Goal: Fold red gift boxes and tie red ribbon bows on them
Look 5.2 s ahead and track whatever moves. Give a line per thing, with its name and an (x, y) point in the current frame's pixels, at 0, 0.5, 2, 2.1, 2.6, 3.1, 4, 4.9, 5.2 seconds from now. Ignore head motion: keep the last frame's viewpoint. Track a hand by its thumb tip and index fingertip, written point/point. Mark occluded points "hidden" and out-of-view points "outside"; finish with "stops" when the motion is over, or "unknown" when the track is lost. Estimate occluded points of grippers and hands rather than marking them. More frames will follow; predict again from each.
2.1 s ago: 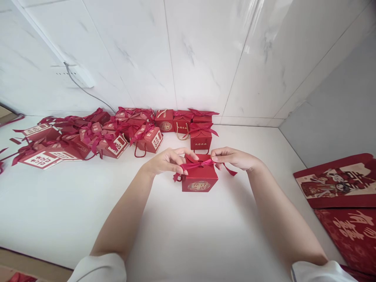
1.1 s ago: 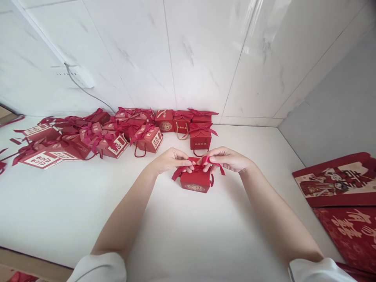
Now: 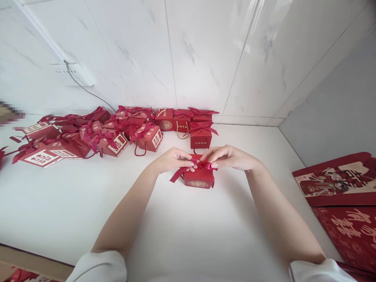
left hand: (195, 164)/(198, 166) (197, 166)/(197, 166) (199, 165)/(195, 160) (201, 165)/(197, 158) (198, 163)/(199, 168) (200, 163)/(202, 163) (200, 162)/(199, 170) (199, 161)/(198, 168) (198, 161)/(199, 166)
right hand: (213, 166)/(208, 168) (207, 165)/(204, 163) (207, 165)/(206, 162) (207, 166)/(205, 164) (205, 165)/(204, 163) (205, 165)/(206, 162) (200, 167)/(198, 159) (200, 168)/(203, 167) (199, 171)/(197, 172)

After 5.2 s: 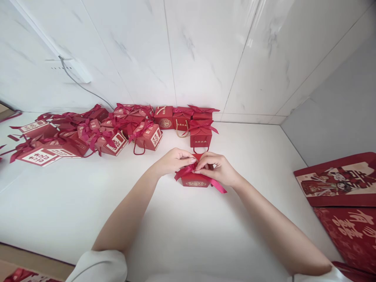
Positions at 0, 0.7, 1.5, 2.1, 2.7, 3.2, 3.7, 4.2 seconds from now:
red gift box with ribbon bow: (196, 172) (197, 172) (200, 173) (200, 174) (200, 175) (200, 175) (202, 173) (203, 173)
left hand: (197, 161)/(199, 166) (197, 170)/(198, 166) (196, 164)/(197, 168) (196, 167)/(197, 170) (197, 165)/(193, 166) (197, 170)/(194, 173) (193, 175)/(191, 177) (194, 173)/(198, 167)
right hand: (198, 172)/(197, 172) (203, 169)/(201, 164) (204, 168)/(205, 166) (202, 164)/(202, 168) (203, 166)/(203, 169) (204, 165)/(207, 169) (213, 163)/(215, 168) (207, 167)/(204, 165)

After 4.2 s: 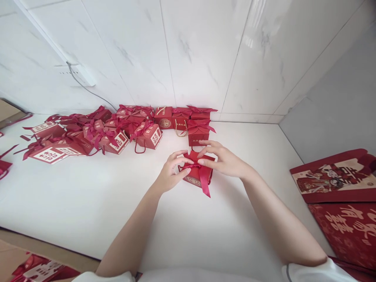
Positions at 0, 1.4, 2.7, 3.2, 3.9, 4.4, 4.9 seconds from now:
left hand: (189, 169)/(193, 164) (200, 164)/(200, 164) (198, 166)/(197, 166) (194, 163)/(195, 162) (193, 168)/(190, 171) (192, 161)/(190, 166) (199, 163)/(198, 164)
right hand: (201, 163)/(199, 161) (207, 160)/(205, 162) (205, 161)/(205, 164) (210, 159)/(208, 161) (204, 163)/(205, 167) (201, 169)/(196, 166) (202, 179)/(206, 181)

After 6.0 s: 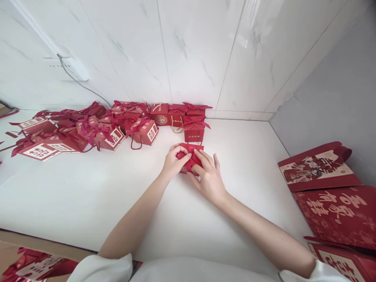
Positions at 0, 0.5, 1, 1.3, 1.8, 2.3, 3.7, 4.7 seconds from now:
left hand: (189, 154)/(187, 155) (191, 158)/(190, 156) (187, 156)/(184, 155) (187, 155)/(184, 159) (188, 154)/(183, 162) (190, 154)/(188, 155) (186, 152)/(186, 151) (187, 144)/(186, 146)
right hand: (192, 171)/(193, 173) (204, 173)/(205, 174) (193, 151)/(196, 153) (194, 152)/(198, 158) (196, 150)/(201, 159) (197, 148)/(200, 157) (204, 150)/(204, 155) (202, 144)/(195, 153)

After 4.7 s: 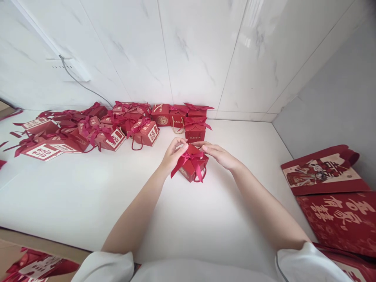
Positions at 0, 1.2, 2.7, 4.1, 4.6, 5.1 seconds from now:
left hand: (188, 146)/(188, 148) (178, 150)/(182, 151) (188, 159)/(189, 159) (176, 150)/(179, 147) (180, 155)/(178, 157) (179, 152)/(178, 160)
right hand: (203, 147)/(197, 155) (210, 138)/(204, 142) (198, 166)/(202, 182) (204, 157)/(208, 167) (189, 154)/(194, 158) (191, 153)/(193, 162)

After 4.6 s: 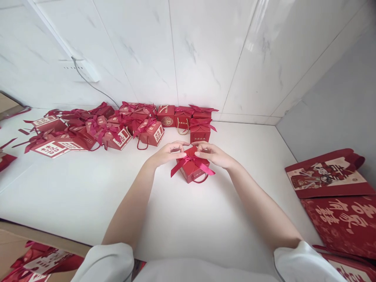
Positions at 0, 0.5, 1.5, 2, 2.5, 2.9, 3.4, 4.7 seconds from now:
left hand: (187, 154)/(185, 156) (186, 151)/(184, 159) (187, 152)/(181, 159) (187, 153)/(180, 160) (187, 152)/(183, 160) (186, 145)/(188, 152) (193, 159)/(192, 142) (177, 173)/(178, 173)
right hand: (196, 153)/(200, 158) (198, 152)/(200, 161) (199, 151)/(203, 161) (202, 151)/(207, 161) (202, 151)/(206, 160) (204, 146)/(198, 154) (204, 148)/(203, 152) (209, 172)/(201, 140)

